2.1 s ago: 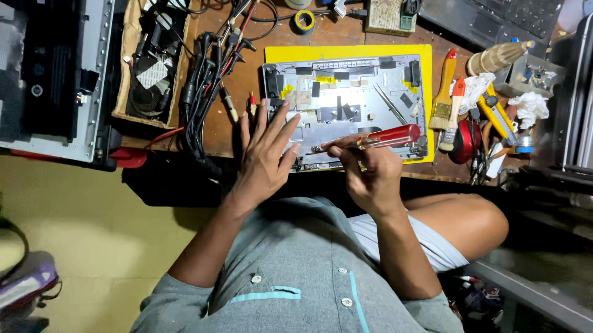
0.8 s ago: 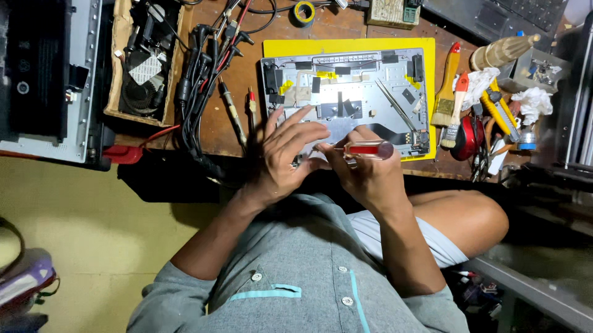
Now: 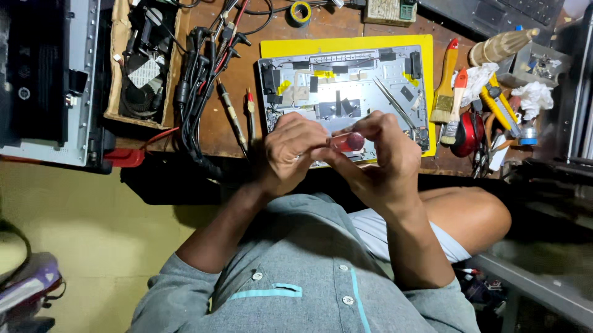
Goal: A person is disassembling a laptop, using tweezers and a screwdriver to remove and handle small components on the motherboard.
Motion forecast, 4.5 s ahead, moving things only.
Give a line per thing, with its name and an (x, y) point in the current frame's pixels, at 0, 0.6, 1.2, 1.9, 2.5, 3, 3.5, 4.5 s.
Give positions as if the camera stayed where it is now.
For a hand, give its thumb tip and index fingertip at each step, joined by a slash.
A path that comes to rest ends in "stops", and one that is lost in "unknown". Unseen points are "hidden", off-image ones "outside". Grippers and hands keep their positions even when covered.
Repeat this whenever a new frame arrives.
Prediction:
red-handled screwdriver: (347, 142) (354, 144) (353, 148) (376, 135) (366, 134) (368, 136) (449, 146) (432, 137)
left hand: (328, 151)/(335, 147) (329, 149)/(333, 149) (328, 159)/(321, 159) (307, 146)/(288, 111) (303, 142)/(292, 109) (304, 142)/(293, 107) (360, 174)/(367, 157) (336, 152)/(344, 147)
right hand: (327, 145)/(356, 136) (320, 151)/(356, 135) (325, 156)/(344, 138) (350, 141)/(363, 134) (341, 142)/(357, 135) (343, 143)/(358, 137) (483, 146)/(456, 127) (386, 138)/(386, 137)

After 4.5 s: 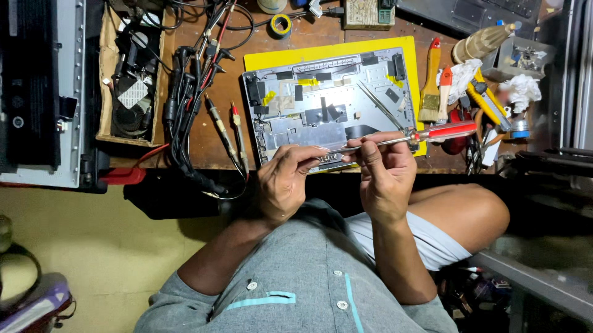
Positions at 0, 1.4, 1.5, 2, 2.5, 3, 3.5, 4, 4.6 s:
red-handled screwdriver: (412, 138) (412, 147) (412, 147) (410, 149) (392, 145) (337, 93) (319, 103) (299, 111) (285, 108)
left hand: (319, 159)/(325, 154) (296, 145)/(301, 146) (296, 145)/(303, 145) (295, 149)/(302, 147) (282, 154)/(289, 150) (240, 125)/(245, 111) (239, 128)/(250, 119) (260, 130)/(265, 119) (267, 131)/(278, 122)
right hand: (368, 142)/(369, 141) (370, 142)/(371, 142) (369, 142)/(370, 143) (363, 143)/(366, 144) (337, 146)/(341, 145) (282, 107)/(284, 106) (285, 120)/(284, 124) (278, 127)/(274, 129) (265, 126)/(258, 97)

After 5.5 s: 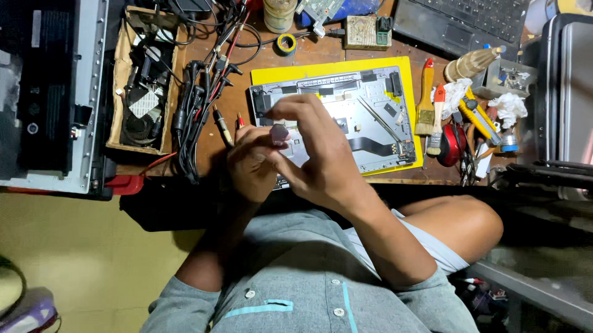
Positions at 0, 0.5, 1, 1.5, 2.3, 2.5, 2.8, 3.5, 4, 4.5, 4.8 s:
red-handled screwdriver: (279, 136) (268, 129) (399, 126) (473, 257) (461, 243) (470, 251) (466, 253) (404, 138) (400, 140) (394, 142) (397, 147)
left hand: (283, 156)/(285, 146) (277, 141)/(281, 139) (246, 142)/(258, 120) (244, 143)/(257, 128) (249, 139)/(260, 126) (250, 138)/(261, 125) (252, 133)/(263, 122) (307, 150)/(317, 144) (305, 150)/(310, 142) (305, 146)/(309, 145) (285, 131)/(286, 134)
right hand: (265, 147)/(274, 117) (268, 139)/(275, 127) (426, 124)/(419, 113) (505, 236)/(488, 223) (476, 209)/(467, 202) (487, 220)/(475, 213) (484, 224)/(470, 215) (408, 134)/(401, 129) (371, 138)/(375, 138) (363, 139)/(365, 141) (370, 139)/(373, 140)

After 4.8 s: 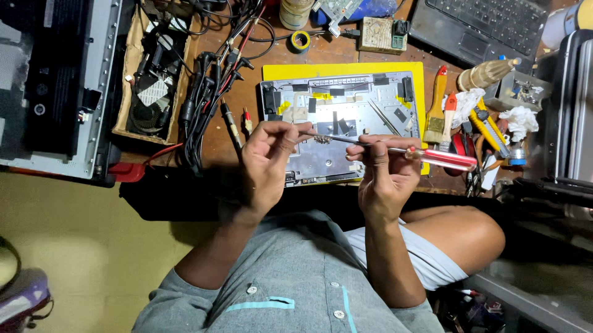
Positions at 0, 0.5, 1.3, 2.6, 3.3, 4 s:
red-handled screwdriver: (408, 153) (405, 157) (365, 131) (334, 118) (333, 127) (325, 116)
left hand: (295, 128)/(296, 131) (290, 127)/(290, 129) (274, 136)/(279, 120) (307, 132)/(315, 130) (306, 133)/(323, 139) (311, 130)/(312, 134)
right hand: (381, 142)/(383, 144) (376, 145)/(382, 146) (335, 131)/(333, 133) (306, 130)/(307, 98) (303, 139)/(310, 94) (313, 136)/(316, 91)

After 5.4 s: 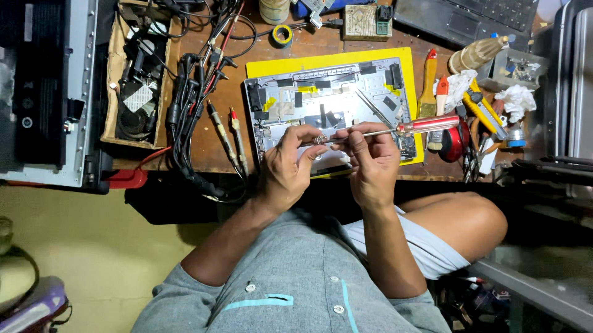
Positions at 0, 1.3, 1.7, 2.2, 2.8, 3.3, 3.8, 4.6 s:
red-handled screwdriver: (400, 130) (395, 136) (393, 145) (405, 160) (409, 163) (401, 147) (376, 146) (362, 147)
left hand: (325, 148)/(317, 132) (305, 144)/(306, 144) (303, 134)/(304, 135) (293, 132)/(295, 131) (297, 137)/(297, 135) (303, 151)/(307, 135) (302, 154)/(310, 142) (328, 154)/(327, 150)
right hand: (356, 133)/(355, 131) (355, 135)/(353, 133) (351, 138)/(348, 136) (360, 148)/(360, 145) (360, 147)/(360, 147) (348, 145)/(352, 148) (333, 152)/(334, 154) (327, 152)/(339, 158)

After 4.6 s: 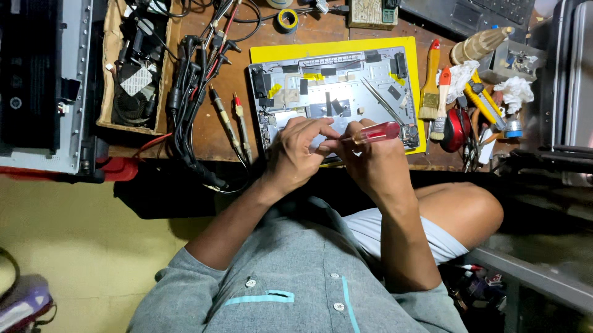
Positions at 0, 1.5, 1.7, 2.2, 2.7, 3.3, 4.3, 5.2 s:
red-handled screwdriver: (371, 135) (362, 119) (369, 124) (361, 118) (437, 106) (431, 110) (428, 110) (441, 136)
left hand: (335, 142)/(335, 138) (332, 131)/(349, 132) (346, 133)/(351, 136) (338, 129)/(354, 134) (320, 167)/(320, 158) (324, 163)/(318, 163) (322, 162)/(319, 130) (364, 151)/(365, 131)
right hand: (336, 140)/(349, 146) (359, 131)/(362, 107) (354, 129)/(378, 121) (350, 121)/(372, 122) (413, 113)/(413, 108) (411, 116)/(409, 112) (411, 117)/(409, 112) (405, 141)/(414, 137)

